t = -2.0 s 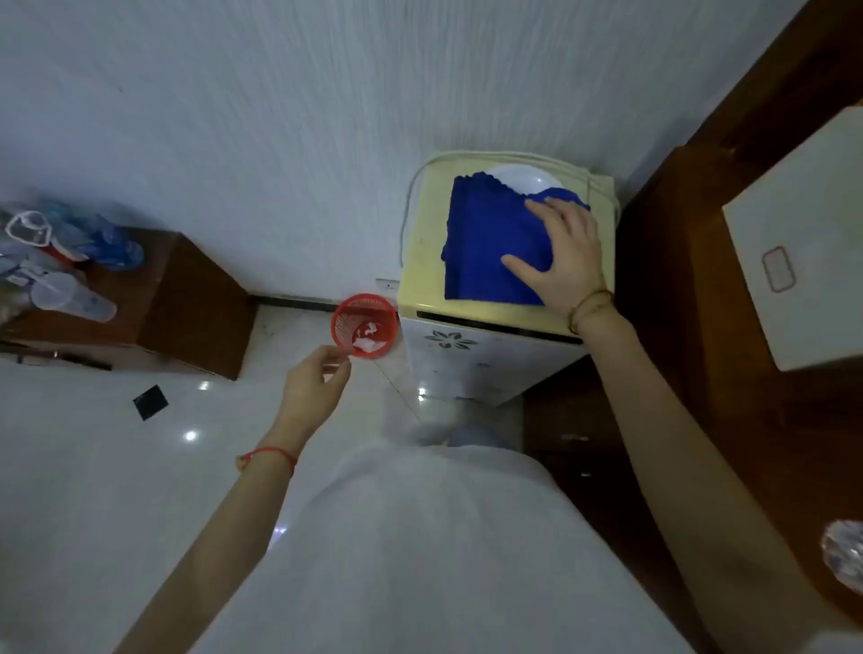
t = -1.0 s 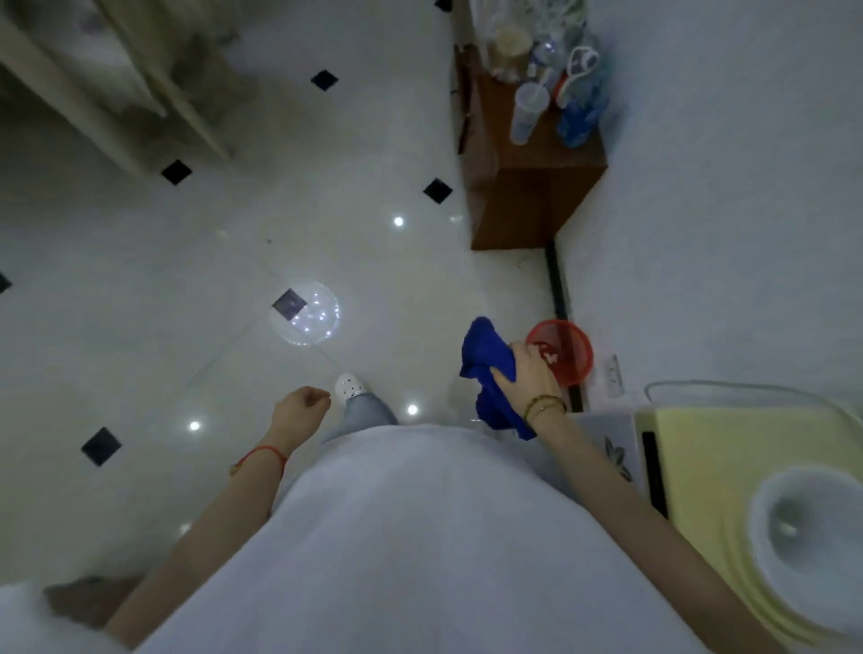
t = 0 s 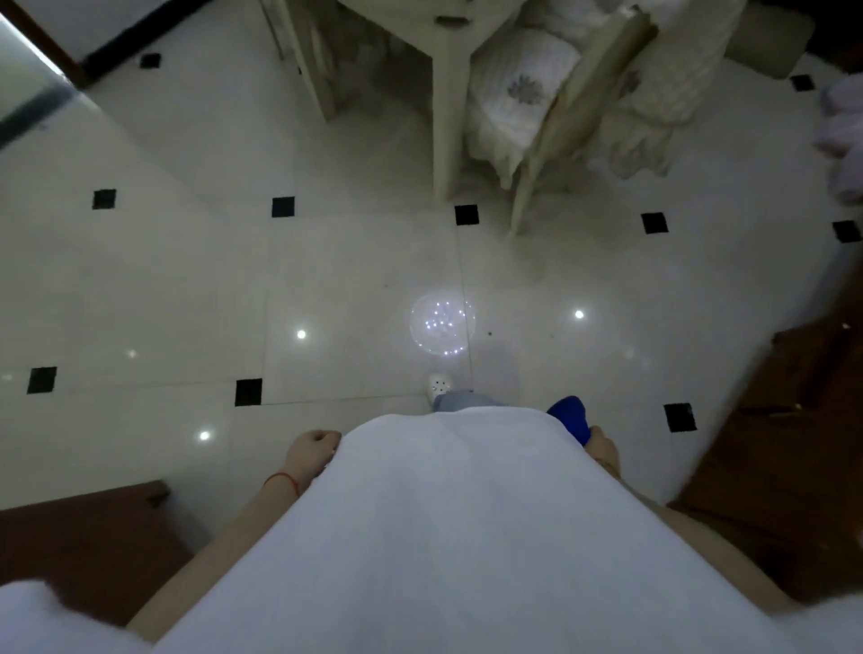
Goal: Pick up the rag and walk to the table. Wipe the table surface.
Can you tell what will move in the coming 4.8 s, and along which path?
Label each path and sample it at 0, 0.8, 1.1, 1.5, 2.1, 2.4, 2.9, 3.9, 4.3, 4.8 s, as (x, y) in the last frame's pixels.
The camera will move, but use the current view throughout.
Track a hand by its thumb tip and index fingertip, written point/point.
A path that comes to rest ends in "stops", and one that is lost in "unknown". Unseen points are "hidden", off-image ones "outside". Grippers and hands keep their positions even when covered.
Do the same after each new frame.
blue rag: (570, 419) (439, 161) (437, 111) outside outside outside outside outside outside outside
left hand: (336, 439)/(342, 451) (241, 159)/(247, 174) (256, 86)/(259, 103) outside outside outside outside outside outside outside
right hand: (562, 437)/(579, 436) (442, 168)/(452, 171) (433, 117)/(446, 125) outside outside outside outside outside outside outside

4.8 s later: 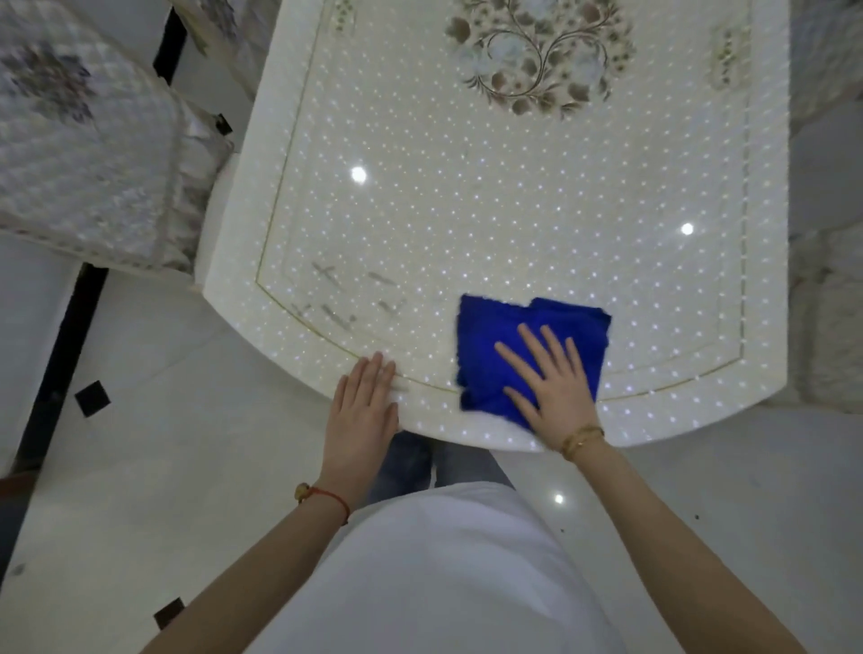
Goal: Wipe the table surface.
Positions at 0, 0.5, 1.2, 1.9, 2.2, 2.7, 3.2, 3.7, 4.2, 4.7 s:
blue rag: (527, 357) (503, 371) (360, 334) (426, 282) (357, 272) (394, 257) (456, 279) (468, 293) (441, 357) (507, 308)
left hand: (390, 404)/(385, 366) (391, 404)/(386, 365) (250, 314)/(245, 276) (244, 311)/(250, 275) (246, 313)/(252, 275) (245, 312)/(252, 276) (245, 313)/(252, 276) (246, 313)/(252, 276) (279, 333)/(291, 297) (371, 369)/(376, 331)
right hand: (511, 384)/(507, 343) (485, 397)/(478, 356) (342, 364)/(336, 324) (394, 295)/(417, 265) (324, 291)/(340, 256) (354, 263)/(381, 235) (415, 276)/(448, 255) (430, 289)/(462, 267) (419, 365)/(434, 335) (466, 328)/(489, 291)

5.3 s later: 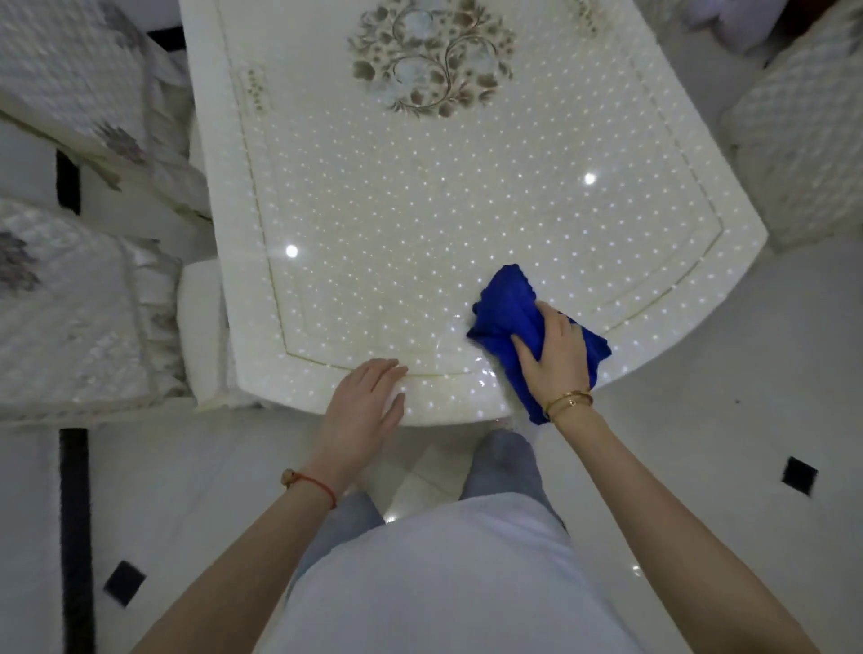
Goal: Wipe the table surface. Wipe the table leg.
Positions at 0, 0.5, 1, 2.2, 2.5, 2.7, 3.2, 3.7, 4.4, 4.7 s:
blue rag: (529, 337) (366, 496) (344, 422) (333, 407) (332, 412) (331, 412) (352, 418) (356, 406) (366, 412) (361, 420)
left hand: (399, 394)/(402, 370) (274, 468)/(288, 451) (302, 406)/(309, 400) (316, 397)/(307, 395) (317, 396)/(308, 393) (315, 398)/(306, 394) (333, 412)/(335, 406) (333, 406)/(335, 402) (335, 408)/(334, 402) (340, 417)/(344, 411)
right hand: (517, 333)/(535, 305) (370, 497)/(401, 462) (345, 428)/(363, 407) (320, 406)/(348, 402) (324, 409)/(349, 407) (324, 412)/(347, 408) (346, 418)/(368, 413) (351, 407)/(376, 399) (365, 418)/(384, 402) (353, 419)/(377, 417)

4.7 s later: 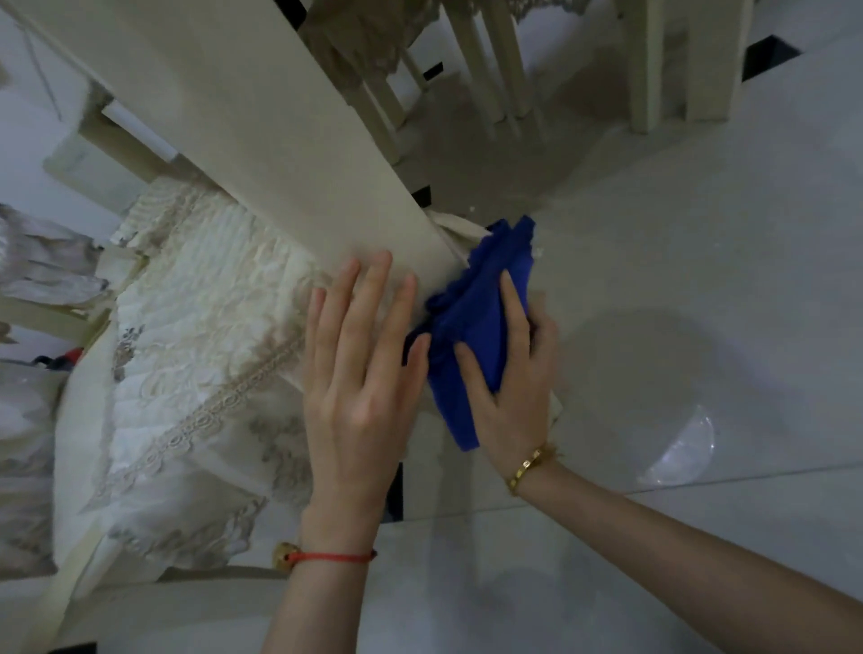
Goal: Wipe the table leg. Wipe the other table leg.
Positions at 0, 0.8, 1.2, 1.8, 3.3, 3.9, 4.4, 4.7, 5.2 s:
blue rag: (481, 324) (548, 418) (505, 393) (542, 381) (683, 355) hidden hidden hidden hidden
left hand: (409, 323)/(393, 275) (435, 347)/(427, 306) (432, 346)/(424, 305) (438, 349)/(425, 308) (552, 404)/(541, 357) unknown
right hand: (461, 338)/(510, 274) (543, 425)/(558, 399) (496, 386)/(537, 348) (516, 383)/(555, 346) (706, 402)/(695, 311) unknown

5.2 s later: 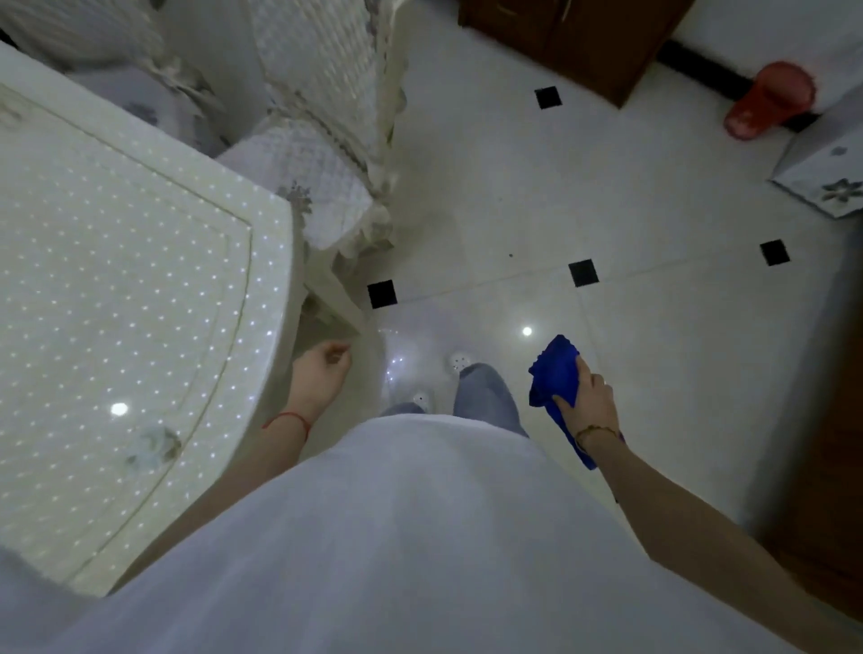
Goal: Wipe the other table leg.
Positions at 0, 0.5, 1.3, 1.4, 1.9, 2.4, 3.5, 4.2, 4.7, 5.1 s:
blue rag: (557, 386) (402, 244) (332, 277) (334, 279) (334, 277) (340, 283) (338, 284) (348, 294) (348, 293) (359, 307)
left hand: (347, 356)/(346, 351) (351, 278)/(343, 261) (315, 280)/(306, 267) (314, 280)/(306, 266) (312, 280)/(308, 266) (329, 284)/(322, 271) (337, 289)/(332, 277) (340, 298)/(338, 288) (339, 299)/(337, 288) (349, 305)/(348, 293)
right hand: (556, 392)/(583, 357) (403, 248)/(403, 214) (334, 284)/(331, 260) (336, 286)/(331, 262) (334, 281)/(328, 257) (342, 288)/(338, 265) (338, 290)/(338, 266) (347, 300)/(346, 280) (346, 300)/(345, 281) (357, 310)/(357, 292)

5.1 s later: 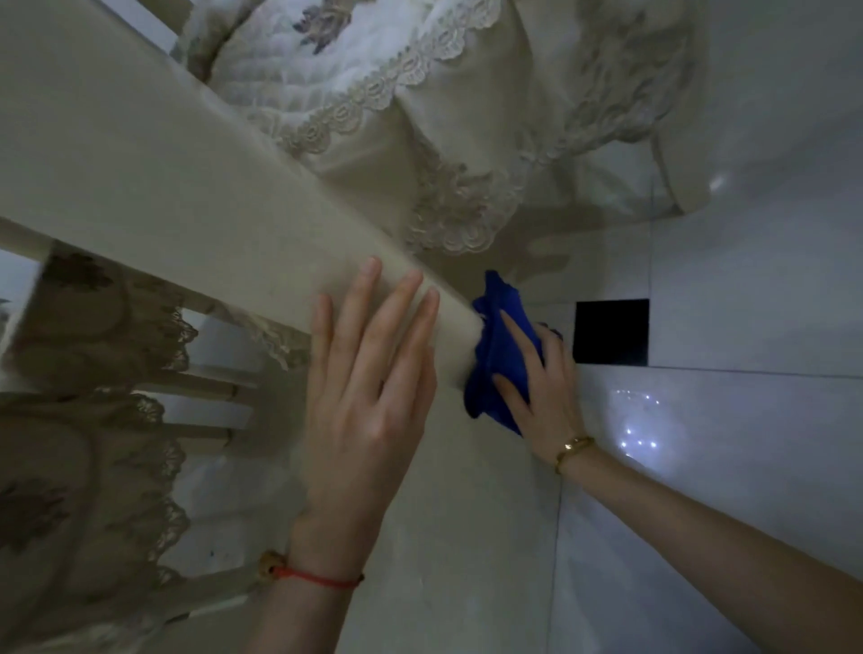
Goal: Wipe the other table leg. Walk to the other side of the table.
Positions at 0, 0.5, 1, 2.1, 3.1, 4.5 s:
blue rag: (503, 353) (496, 346) (494, 345) (535, 369) hidden hidden
right hand: (495, 363)/(511, 307) (488, 359)/(501, 302) (483, 359)/(497, 300) (531, 380)/(529, 331) unknown

